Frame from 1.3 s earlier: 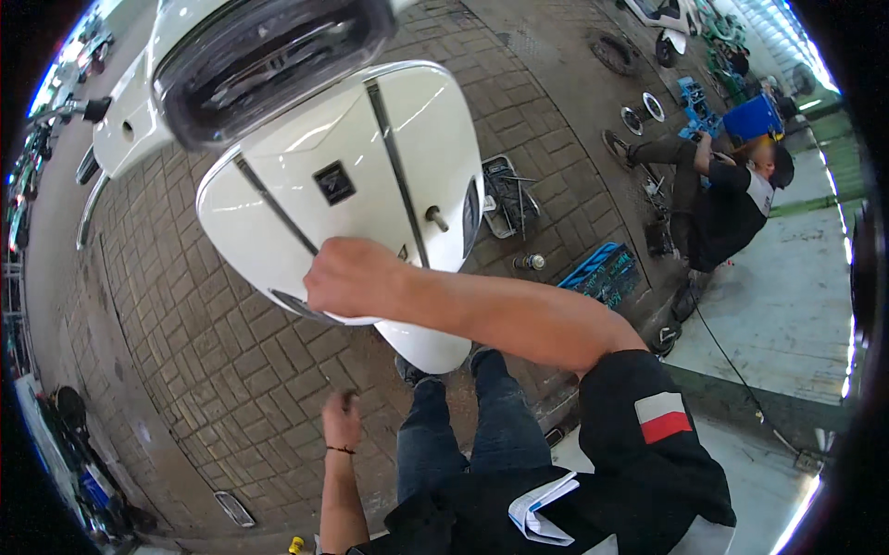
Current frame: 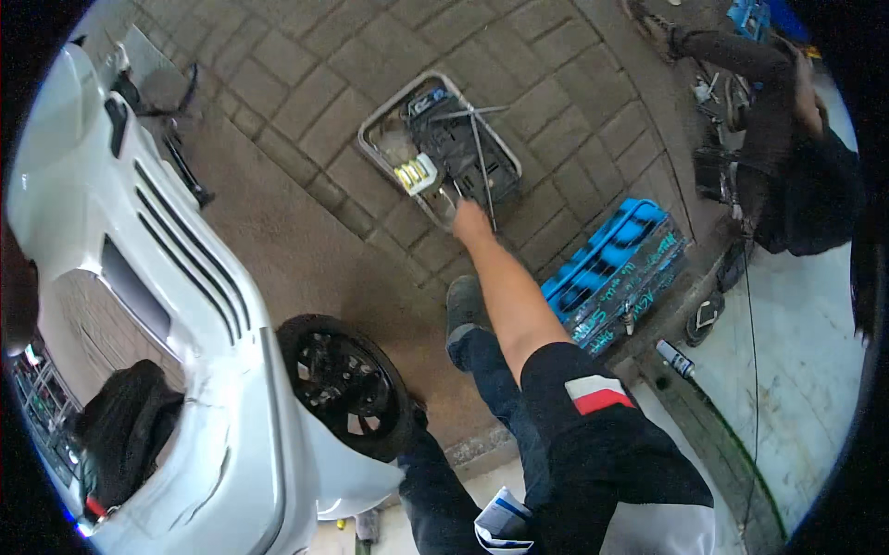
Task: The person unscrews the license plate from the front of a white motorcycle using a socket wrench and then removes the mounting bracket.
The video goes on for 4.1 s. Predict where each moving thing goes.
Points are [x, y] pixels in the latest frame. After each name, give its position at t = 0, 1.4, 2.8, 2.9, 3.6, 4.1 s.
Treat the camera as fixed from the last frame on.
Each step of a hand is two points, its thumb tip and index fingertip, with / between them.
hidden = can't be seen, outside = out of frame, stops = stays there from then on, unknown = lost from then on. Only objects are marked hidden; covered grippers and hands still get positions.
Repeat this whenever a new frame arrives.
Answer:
metal T-handle socket wrench: [481, 155] hidden hidden hidden outside outside
left hand: outside outside/[221, 552] outside outside outside outside

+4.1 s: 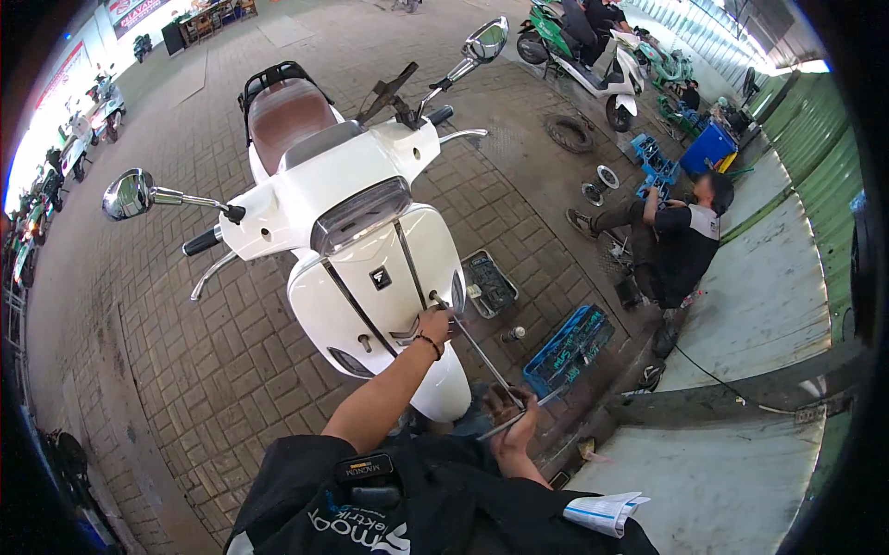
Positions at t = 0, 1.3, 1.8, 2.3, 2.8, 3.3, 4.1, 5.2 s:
metal T-handle socket wrench: [495, 372] [500, 352] [495, 355] [497, 360] [492, 354] [491, 352] [486, 344] [466, 311]
left hand: [451, 309]/[453, 308] [455, 298]/[460, 297] [437, 291]/[440, 298] [439, 296]/[440, 299] [435, 292]/[440, 297] [434, 292]/[438, 297] [428, 286]/[438, 295] [438, 285]/[449, 286]
right hand: [535, 395]/[514, 389] [524, 376]/[509, 372] [522, 396]/[506, 379] [532, 383]/[547, 356] [532, 387]/[537, 363] [543, 372]/[559, 349] [508, 406]/[487, 350] [475, 337]/[480, 332]

